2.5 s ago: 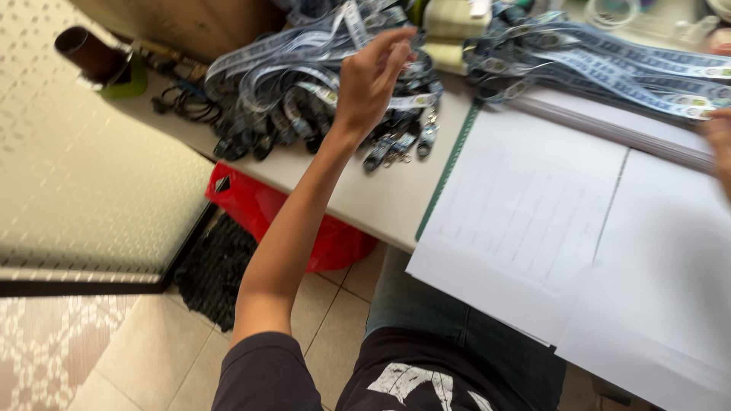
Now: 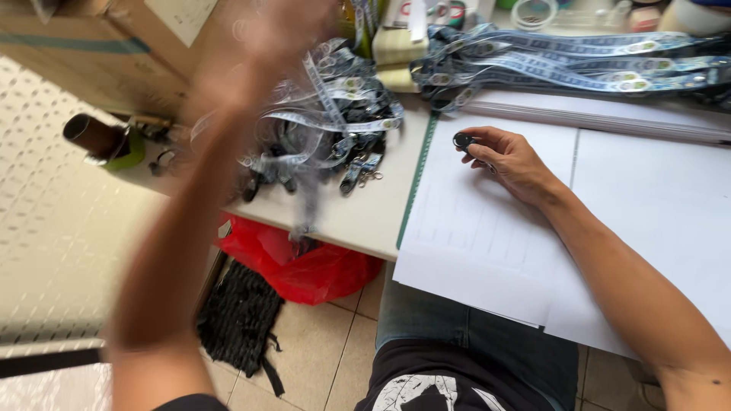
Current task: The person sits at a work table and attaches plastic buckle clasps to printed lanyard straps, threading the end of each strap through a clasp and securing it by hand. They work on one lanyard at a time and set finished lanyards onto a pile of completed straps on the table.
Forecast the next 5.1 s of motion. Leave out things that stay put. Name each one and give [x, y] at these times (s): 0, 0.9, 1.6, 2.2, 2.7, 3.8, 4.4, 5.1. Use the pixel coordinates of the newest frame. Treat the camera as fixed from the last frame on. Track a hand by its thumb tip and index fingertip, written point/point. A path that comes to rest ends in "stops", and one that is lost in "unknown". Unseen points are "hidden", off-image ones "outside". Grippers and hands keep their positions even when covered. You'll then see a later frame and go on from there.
blue printed lanyard strap: hidden [423, 220] [427, 225] [421, 224] [498, 136] hidden hidden hidden
black buckle clasp with metal hook: [469, 146] [493, 153] [495, 168] [499, 180] [638, 87] hidden hidden hidden
black buckle clasp with metal hook: hidden hidden hidden hidden hidden hidden [411, 153] [561, 165]
right hand: [472, 149]/[460, 137] [498, 157]/[489, 146] [500, 168]/[492, 163] [496, 168]/[488, 166] [645, 87]/[650, 79] [454, 151]/[448, 144] [415, 136]/[420, 135] [543, 142]/[555, 154]

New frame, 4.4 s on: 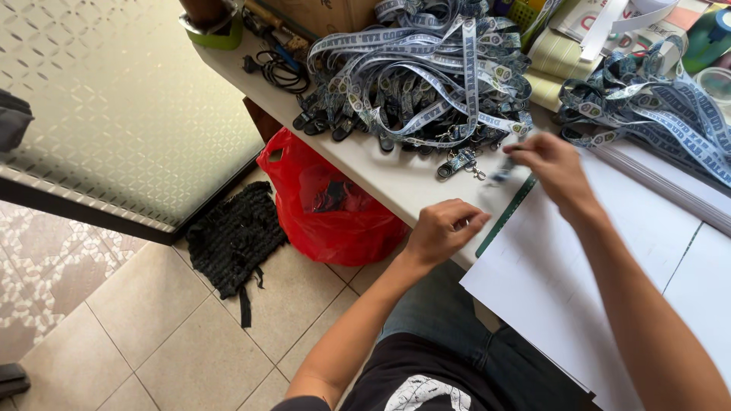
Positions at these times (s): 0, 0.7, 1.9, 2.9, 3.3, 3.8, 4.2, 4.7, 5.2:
blue printed lanyard strap: hidden [313, 115] [357, 84] [515, 243] [513, 246] [515, 242] [602, 203] [704, 121] [689, 135]
black buckle clasp with metal hook: [506, 167] [653, 246] [628, 233] [634, 232] [620, 238] [631, 249] outside outside hidden
left hand: [483, 215]/[477, 215] [338, 130]/[330, 124] outside [596, 218]/[604, 220] [591, 225]/[596, 226] [588, 225]/[594, 226] [571, 203]/[564, 211] [610, 55]/[610, 22] [528, 190]/[529, 182]
right hand: [520, 152]/[524, 153] [647, 216]/[650, 233] [630, 220]/[636, 218] [623, 241]/[623, 220] [623, 244]/[610, 221] [670, 228]/[624, 222] outside outside outside

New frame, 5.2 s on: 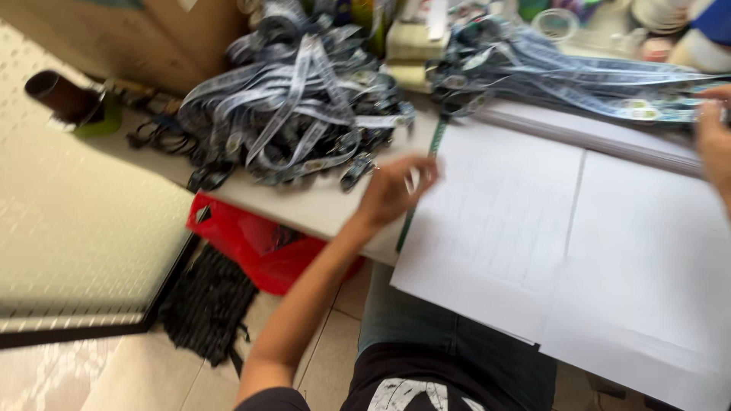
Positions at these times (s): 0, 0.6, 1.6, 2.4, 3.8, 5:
blue printed lanyard strap: hidden hidden hidden [242, 26] [412, 222] [490, 180]
black buckle clasp with metal hook: [358, 171] [358, 171] [513, 171] [506, 169] [494, 187] [681, 165]
left hand: [433, 172]/[432, 163] [423, 211]/[406, 223] [245, 165]/[228, 160] outside [476, 185]/[479, 179] [445, 188]/[446, 196]
right hand: [669, 119]/[670, 113] [387, 176]/[375, 162] [515, 154]/[510, 176] [511, 152]/[503, 175] [498, 188]/[489, 178] [690, 162]/[678, 155]

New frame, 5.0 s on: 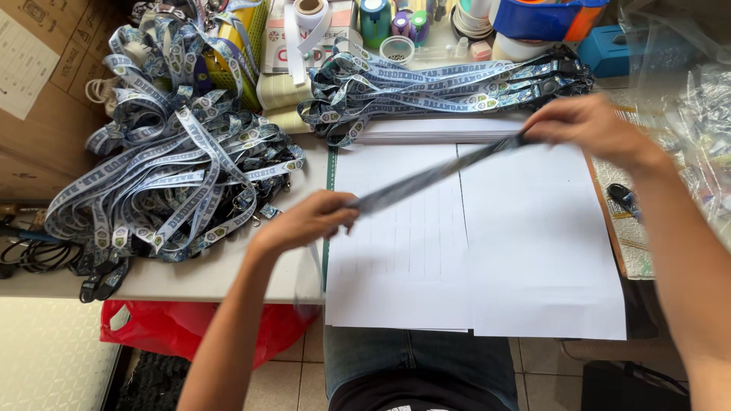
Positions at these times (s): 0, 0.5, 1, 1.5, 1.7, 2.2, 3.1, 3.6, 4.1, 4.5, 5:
blue printed lanyard strap: [400, 190] [423, 81] [423, 81] hidden hidden hidden hidden hidden hidden hidden hidden
black buckle clasp with metal hook: [531, 136] [564, 58] hidden hidden hidden hidden hidden hidden hidden hidden hidden
blue printed lanyard strap: hidden hidden hidden hidden hidden hidden [212, 146] [143, 151] [334, 223] [268, 245] [296, 246]
black buckle clasp with metal hook: hidden hidden hidden hidden [290, 170] [335, 151] [422, 180] [417, 173] [441, 158] [426, 168] [412, 178]
left hand: [354, 213]/[359, 220] [322, 63]/[306, 36] [358, 234]/[351, 227] [324, 249]/[319, 261] [322, 246]/[318, 259] [321, 243]/[319, 254] [190, 116]/[183, 126] [54, 50]/[105, 57] [336, 214]/[334, 211] [364, 221]/[362, 188] [384, 197]/[374, 188]
right hand: [534, 133]/[526, 129] [590, 46]/[591, 38] [486, 110]/[485, 109] [304, 185]/[300, 169] [290, 179]/[288, 163] [334, 165]/[331, 148] [424, 180]/[417, 171] [419, 180]/[409, 170] [440, 159]/[422, 156] [423, 172]/[410, 167] [417, 183]/[407, 173]

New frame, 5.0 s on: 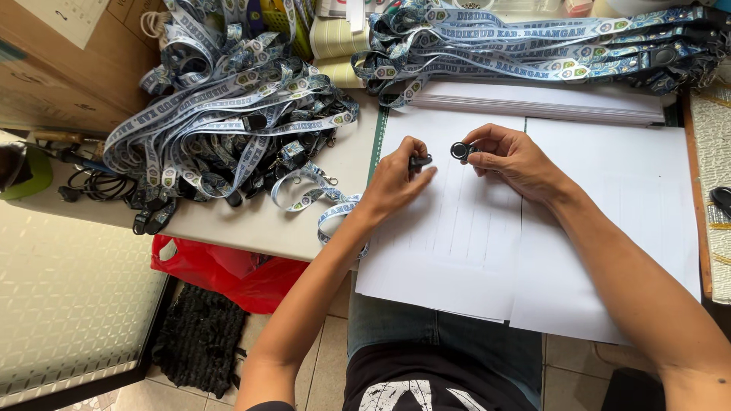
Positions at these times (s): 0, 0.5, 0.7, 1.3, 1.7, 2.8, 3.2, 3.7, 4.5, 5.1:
blue printed lanyard strap: [333, 208] [334, 216] [335, 216] [334, 218] [336, 218] [334, 217] [338, 216] [337, 213] [408, 170] [488, 44]
black buckle clasp with metal hook: [466, 151] [462, 162] [460, 168] [463, 187] [464, 185] [466, 178] [470, 178] [471, 180] [592, 146] [700, 38]
left hand: [431, 168]/[422, 157] [432, 174]/[437, 159] [435, 180]/[441, 164] [439, 194]/[443, 175] [441, 190]/[443, 181] [414, 152]/[437, 168] [385, 137]/[441, 162] [386, 142]/[440, 165] [363, 180]/[357, 191] [396, 37]/[387, 4]
right hand: [471, 157]/[461, 144] [466, 169]/[457, 158] [464, 174]/[454, 165] [465, 177]/[452, 178] [465, 177]/[453, 176] [481, 162]/[463, 156] [480, 167]/[468, 162] [473, 167]/[462, 165] [592, 148]/[589, 146] [712, 50]/[730, 31]

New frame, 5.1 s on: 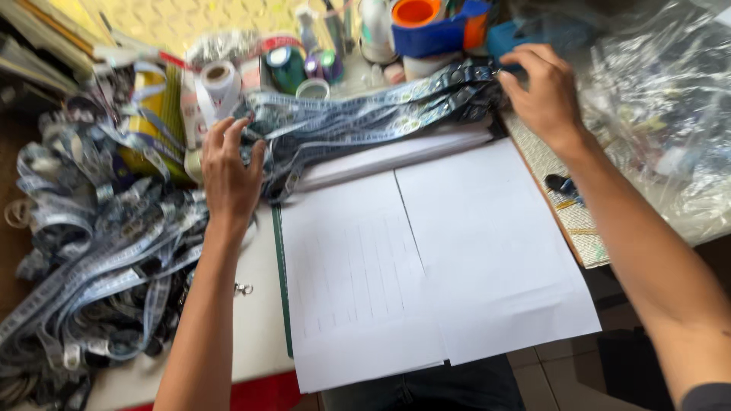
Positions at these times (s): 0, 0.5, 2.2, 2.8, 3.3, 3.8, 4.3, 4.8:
blue printed lanyard strap: hidden hidden [157, 314] [159, 324] [161, 340] [330, 282] [333, 291] [334, 290]
black buckle clasp with metal hook: hidden [234, 283] [396, 205] [386, 212] [381, 216] [372, 207] [375, 212] [375, 217]
left hand: [262, 144]/[243, 122] [294, 288]/[290, 286] [175, 329]/[163, 332] unknown

